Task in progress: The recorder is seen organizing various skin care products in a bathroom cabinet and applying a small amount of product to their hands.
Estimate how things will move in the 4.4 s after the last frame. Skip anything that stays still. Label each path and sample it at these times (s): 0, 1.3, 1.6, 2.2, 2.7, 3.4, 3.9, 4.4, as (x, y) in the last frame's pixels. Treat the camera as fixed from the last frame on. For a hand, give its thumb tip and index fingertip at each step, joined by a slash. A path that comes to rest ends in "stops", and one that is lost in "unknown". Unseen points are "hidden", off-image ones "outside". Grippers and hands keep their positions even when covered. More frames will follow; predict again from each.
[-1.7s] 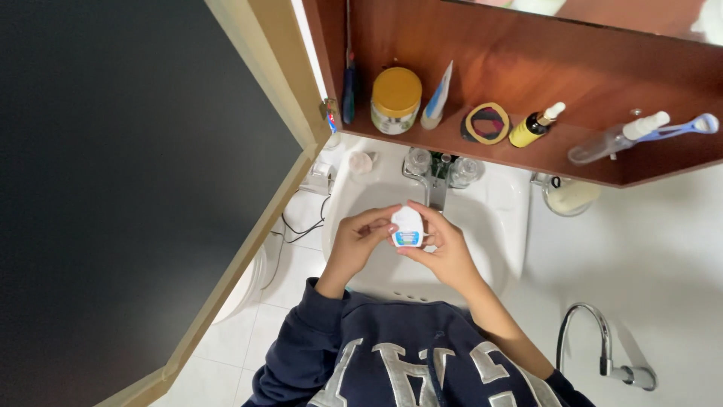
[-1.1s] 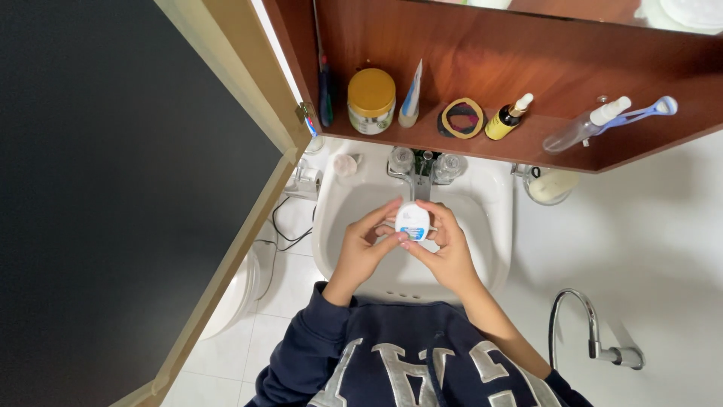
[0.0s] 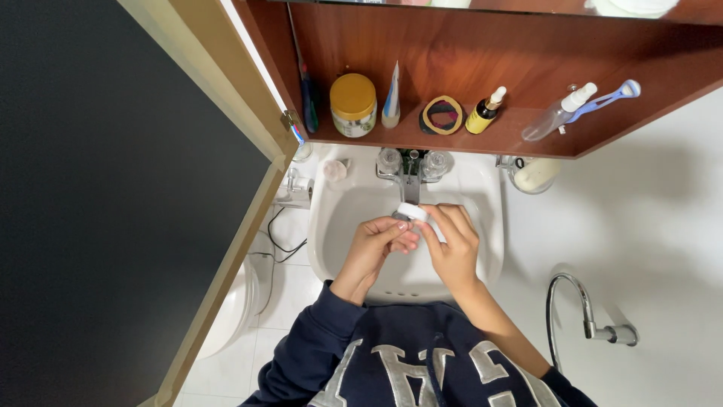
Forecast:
white dental floss container with blue label: (412, 214) (437, 199) (466, 161) (481, 80) (501, 71) stops
left hand: (402, 223)/(411, 228) (386, 203)/(385, 194) (400, 177)/(410, 178) (417, 122)/(426, 125) (421, 124)/(429, 127) (472, 151)/(477, 155) (505, 151)/(511, 145) (519, 131)/(519, 126)
right hand: (422, 221)/(427, 206) (442, 208)/(454, 194) (469, 169)/(486, 154) (477, 87)/(489, 87) (486, 96)/(491, 90) (529, 154)/(535, 149) (527, 143)/(557, 130) (522, 142)/(550, 121)

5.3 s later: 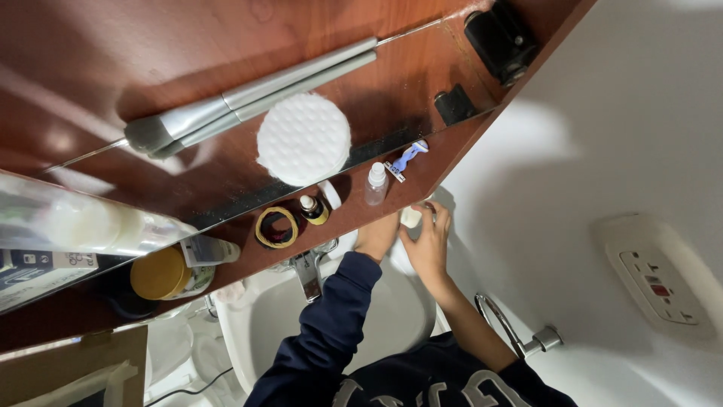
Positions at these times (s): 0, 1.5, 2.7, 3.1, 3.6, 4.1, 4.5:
small black and white hair ties: hidden (295, 352) (300, 378) (313, 369) (306, 374) (298, 346) (290, 315)
left hand: (393, 216)/(394, 205) (295, 364)/(287, 357) (293, 395)/(293, 392) (307, 394)/(309, 394) (289, 400)/(291, 401) (291, 378)/(287, 376) (286, 330)/(284, 328)
right hand: (401, 228)/(415, 207) (307, 352)/(303, 347) (303, 374)/(302, 370) (317, 354)/(317, 352) (320, 368)/(321, 359) (315, 335)/(308, 329) (303, 313)/(299, 304)

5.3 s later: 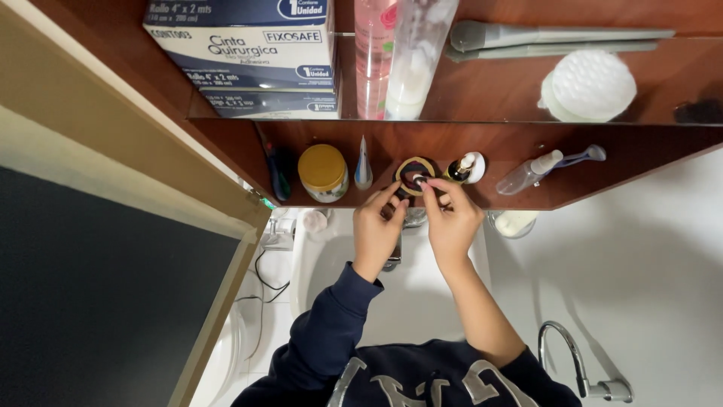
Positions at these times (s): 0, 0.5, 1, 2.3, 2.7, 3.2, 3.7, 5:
black and green product sachet: (400, 237) (400, 237) (400, 237) (400, 237) (409, 176) (410, 179) (404, 241) (418, 273)
left hand: (405, 201)/(399, 182) (405, 201)/(401, 178) (353, 259)/(355, 248) (379, 186)/(372, 169) (388, 165)/(383, 160) (387, 180)/(385, 177) (375, 239)/(373, 236) (392, 294)/(395, 288)
right hand: (426, 187)/(433, 182) (423, 184)/(426, 172) (401, 247)/(404, 238) (429, 181)/(436, 168) (430, 169)/(438, 165) (439, 176)/(445, 168) (427, 234)/(434, 225) (422, 281)/(425, 265)

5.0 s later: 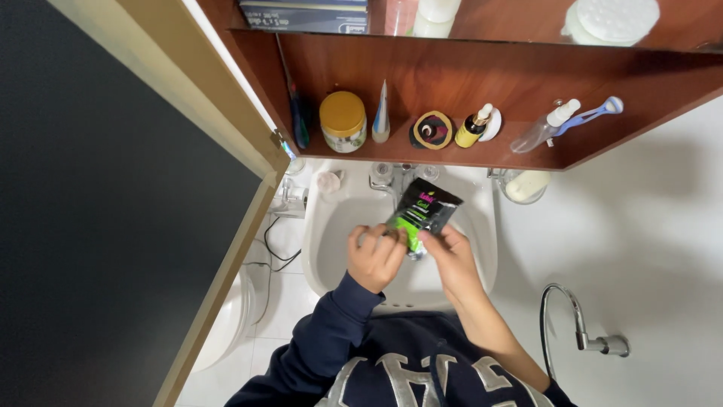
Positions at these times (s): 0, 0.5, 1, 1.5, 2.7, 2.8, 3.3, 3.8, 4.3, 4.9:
black and green product sachet: (423, 215) (434, 211) (412, 209) (413, 210) (414, 213) (414, 214) (412, 220) (422, 216) (452, 202) (630, 106)
left hand: (397, 238)/(400, 229) (394, 244)/(402, 210) (401, 234)/(398, 234) (398, 235)/(397, 235) (397, 227)/(397, 233) (396, 226)/(393, 238) (391, 227)/(391, 221) (397, 224)/(398, 222) (421, 205)/(422, 198) (555, 135)/(577, 108)
right hand: (426, 233)/(429, 219) (437, 230)/(434, 221) (414, 239)/(411, 228) (413, 243)/(413, 225) (433, 222)/(430, 219) (434, 222)/(432, 218) (430, 225)/(429, 223) (447, 221)/(450, 213) (477, 212)/(484, 206) (651, 141)/(664, 144)

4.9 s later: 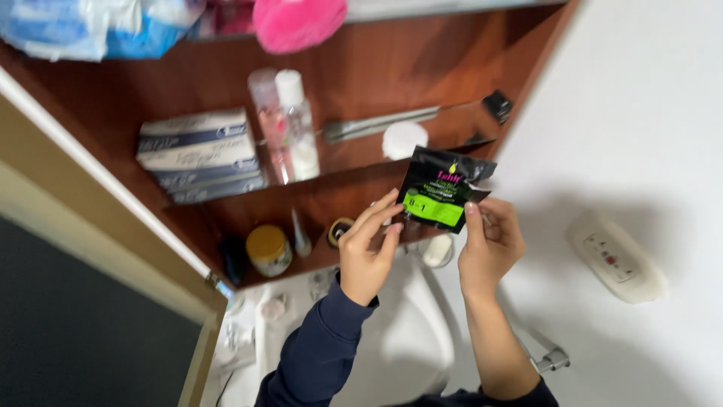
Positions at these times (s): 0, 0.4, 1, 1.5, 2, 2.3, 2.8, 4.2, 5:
black and green product sachet: (442, 189) (524, 114) (513, 77) (503, 78) (506, 80) (508, 80) (511, 80) (491, 111) hidden
left hand: (396, 225)/(399, 205) (456, 179)/(475, 155) (477, 156)/(486, 125) (474, 151)/(485, 124) (473, 153)/(484, 124) (473, 153)/(484, 122) (476, 154)/(484, 125) (436, 225)/(454, 197) (318, 389)/(321, 373)
right hand: (469, 206)/(476, 206) (542, 148)/(550, 147) (519, 108)/(525, 109) (499, 116)/(513, 114) (501, 117)/(512, 108) (499, 119)/(513, 113) (495, 126)/(507, 106) (484, 200)/(508, 190) (372, 367)/(388, 381)

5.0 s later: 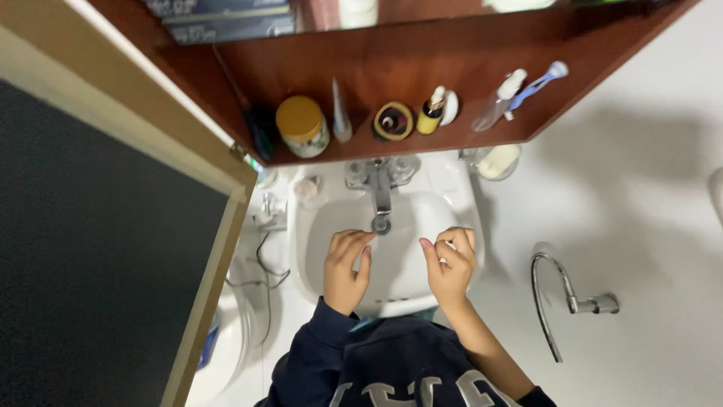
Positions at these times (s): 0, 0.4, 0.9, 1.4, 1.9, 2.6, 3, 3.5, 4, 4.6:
used white cotton pads: (306, 189) (306, 189) (306, 189) (306, 189) (297, 189) (342, 214) (353, 237) (383, 240) (368, 251) (376, 243)
left hand: (367, 248)/(373, 234) (325, 277)/(327, 264) (265, 269)/(263, 255) (231, 244)/(225, 230) (233, 232)/(229, 220) (261, 223)/(255, 203) (304, 250)/(295, 235) (322, 253)/(323, 248) (342, 257)/(343, 255) (361, 252)/(360, 250)
right hand: (420, 240)/(434, 255) (364, 275)/(370, 230) (302, 254)/(294, 229) (265, 210)/(258, 193) (265, 203)/(260, 186) (315, 193)/(306, 199) (337, 232)/(322, 227) (353, 255)/(358, 226) (365, 248)/(359, 244) (375, 243)/(372, 239)

